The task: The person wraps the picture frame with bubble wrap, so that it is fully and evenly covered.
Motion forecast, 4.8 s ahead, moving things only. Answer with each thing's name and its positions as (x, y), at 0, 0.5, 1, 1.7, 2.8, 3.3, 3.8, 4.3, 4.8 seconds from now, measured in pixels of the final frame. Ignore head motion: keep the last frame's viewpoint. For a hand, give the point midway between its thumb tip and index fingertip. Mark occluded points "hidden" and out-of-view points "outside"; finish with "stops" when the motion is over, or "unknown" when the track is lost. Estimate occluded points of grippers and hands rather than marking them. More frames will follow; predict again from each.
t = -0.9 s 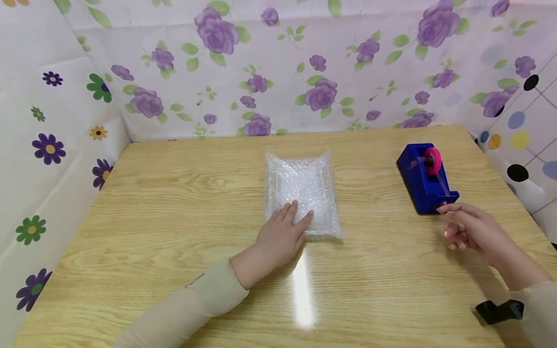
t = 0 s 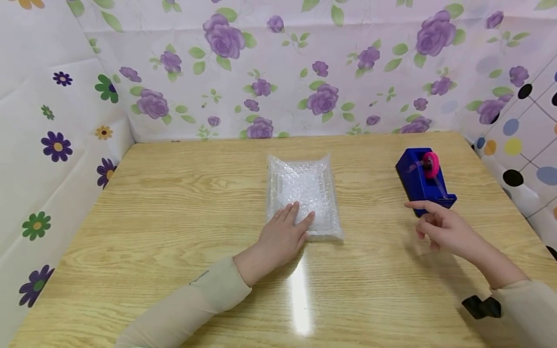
strip of clear tape: (409, 206) (379, 201) (366, 209) (394, 222) (340, 195) (307, 192) (281, 193) (278, 194) (283, 196)
right hand: (401, 211) (377, 205) (361, 210) (388, 219) (335, 196) (304, 192) (279, 190) (275, 191) (281, 194)

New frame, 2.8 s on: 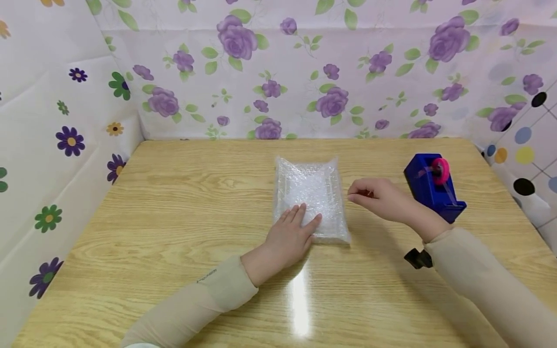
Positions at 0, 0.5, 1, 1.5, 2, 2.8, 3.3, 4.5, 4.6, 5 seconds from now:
strip of clear tape: (349, 198) (315, 194) (289, 194) (286, 195) (290, 197) (293, 199) (292, 198) (294, 199) (295, 199) hidden
right hand: (343, 199) (312, 194) (287, 192) (283, 192) (288, 195) (293, 196) (292, 196) (297, 199) (301, 199) (307, 200)

